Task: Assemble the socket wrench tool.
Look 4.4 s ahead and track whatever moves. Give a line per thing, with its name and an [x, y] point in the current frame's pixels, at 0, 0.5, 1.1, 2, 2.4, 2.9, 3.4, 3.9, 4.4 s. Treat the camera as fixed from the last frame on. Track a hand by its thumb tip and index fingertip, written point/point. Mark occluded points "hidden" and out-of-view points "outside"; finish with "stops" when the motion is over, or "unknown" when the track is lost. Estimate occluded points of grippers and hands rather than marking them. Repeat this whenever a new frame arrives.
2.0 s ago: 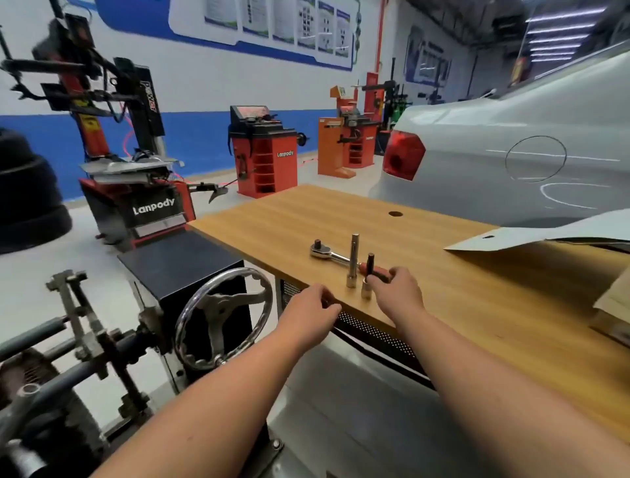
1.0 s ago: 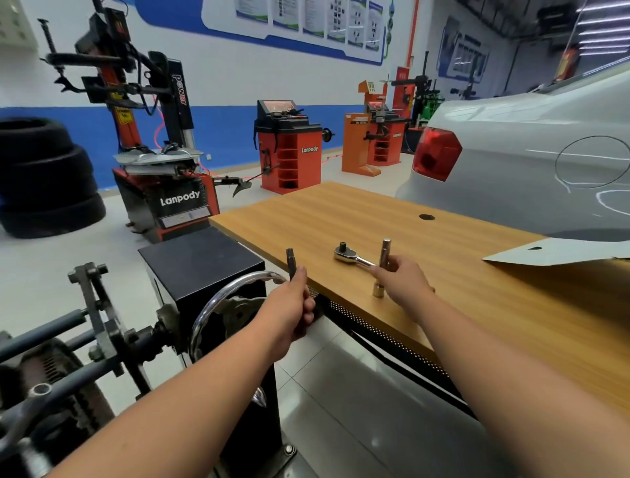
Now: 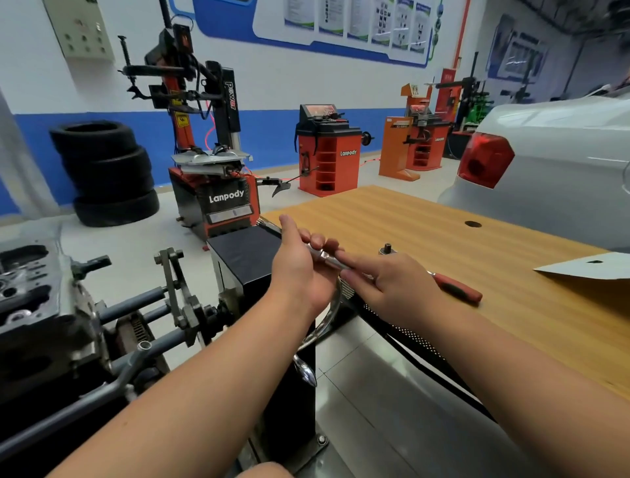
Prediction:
red-handled ratchet wrench: [431, 276] [431, 276] [414, 274] outside hidden hidden hidden hidden hidden
chrome extension bar: [345, 269] [332, 272] [279, 276] [28, 225] outside outside outside outside outside
socket with black bit: [292, 241] [274, 247] [211, 253] outside outside outside outside outside outside
left hand: [284, 214]/[308, 238] [275, 219]/[291, 245] [213, 224]/[221, 243] outside outside outside outside outside outside
right hand: [345, 271]/[332, 252] [316, 271]/[316, 277] [401, 269]/[404, 272] [12, 253]/[60, 173] outside outside outside outside outside

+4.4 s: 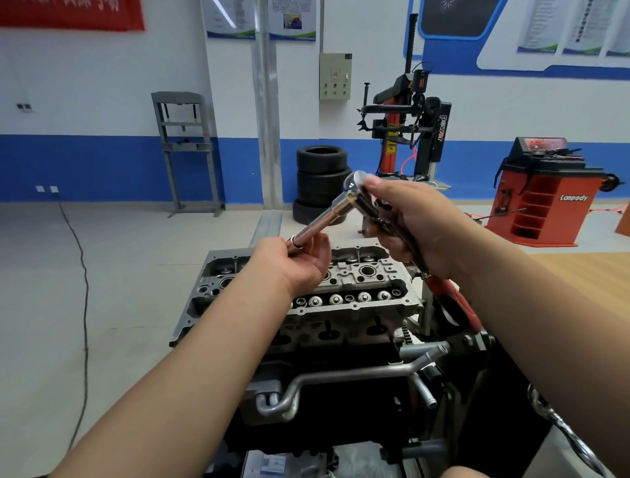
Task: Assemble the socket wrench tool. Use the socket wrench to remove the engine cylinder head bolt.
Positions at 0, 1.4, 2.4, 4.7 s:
red-handled ratchet wrench: [414, 252] [441, 304] outside hidden
chrome extension bar: [321, 222] [341, 235] [504, 277] [415, 206]
socket with black bit: [286, 250] [301, 245] [481, 248] [407, 262]
left hand: [291, 241]/[317, 231] [303, 234]/[327, 224] [481, 241]/[500, 242] [274, 402]/[272, 425]
right hand: [360, 173]/[361, 208] [398, 211]/[386, 224] outside [410, 167]/[409, 193]

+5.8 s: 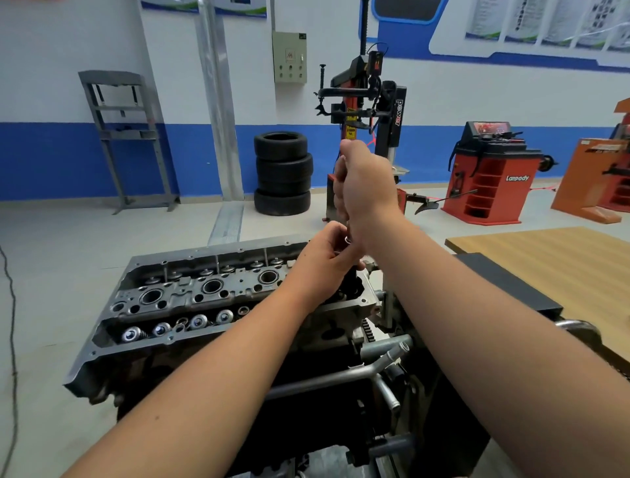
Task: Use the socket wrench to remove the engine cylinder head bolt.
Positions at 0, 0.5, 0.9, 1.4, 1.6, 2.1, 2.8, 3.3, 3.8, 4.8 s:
chrome extension bar: [349, 197] [352, 201] [354, 203] [355, 203] [367, 197] [364, 194] [355, 200] [355, 203] [354, 196] [356, 196]
left hand: [366, 238]/[361, 239] [373, 240]/[364, 238] [369, 240]/[366, 244] [371, 239]/[371, 246] [363, 240]/[375, 242] [361, 236]/[370, 232] [362, 243]/[358, 241] [367, 240]/[362, 241] [360, 238]/[359, 235] [361, 239]/[367, 238]
right hand: [342, 149]/[341, 180] [349, 144]/[348, 159] [355, 143]/[347, 159] [352, 139]/[345, 161] [378, 126]/[348, 158] [379, 137]/[345, 160] [354, 138]/[354, 154] [345, 148]/[347, 170] [367, 141]/[344, 169] [353, 150]/[346, 171]

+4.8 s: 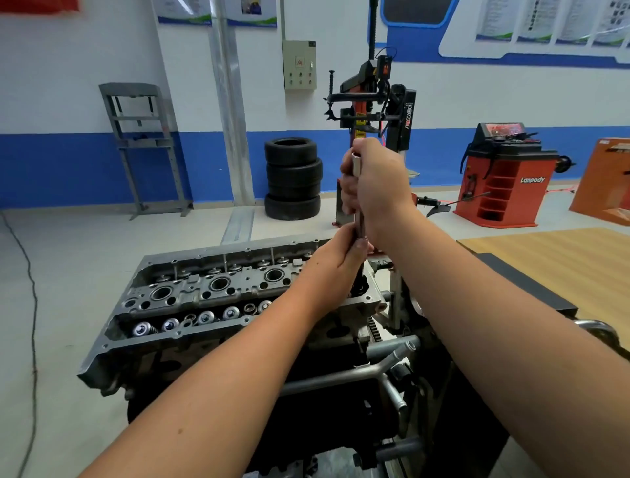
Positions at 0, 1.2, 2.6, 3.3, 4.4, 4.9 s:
chrome extension bar: [358, 193] [366, 190] stops
right hand: [354, 148]/[347, 168] [358, 170]/[361, 166] [364, 216]/[364, 195] [359, 219]/[357, 205] [361, 223]/[364, 199] [356, 179]/[359, 175]

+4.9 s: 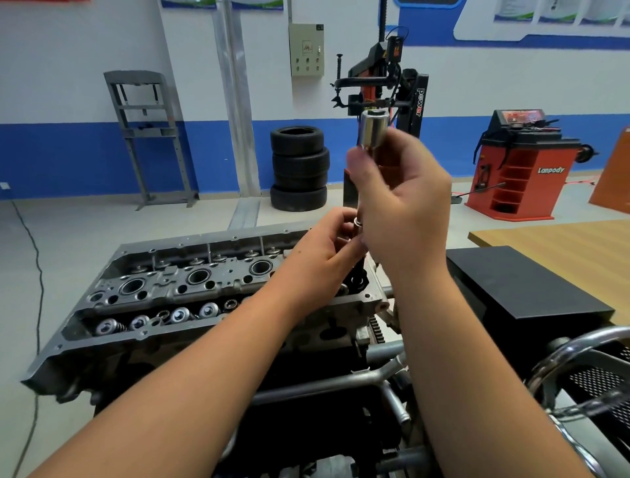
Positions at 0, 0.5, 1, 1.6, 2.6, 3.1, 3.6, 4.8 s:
chrome extension bar: [368, 163] [354, 169] [368, 167] [353, 167] [352, 169] [351, 169] [352, 170] hidden
left hand: [372, 226]/[374, 217] [366, 219]/[366, 217] [376, 218]/[374, 217] [363, 218]/[373, 213] [369, 215]/[372, 213] [367, 220]/[368, 218] [369, 221]/[362, 231] unknown
right hand: [353, 151]/[358, 146] [355, 87]/[343, 157] [356, 112]/[363, 138] [333, 115]/[342, 135] [346, 115]/[338, 136] [342, 115]/[331, 134] [344, 120]/[338, 141] unknown

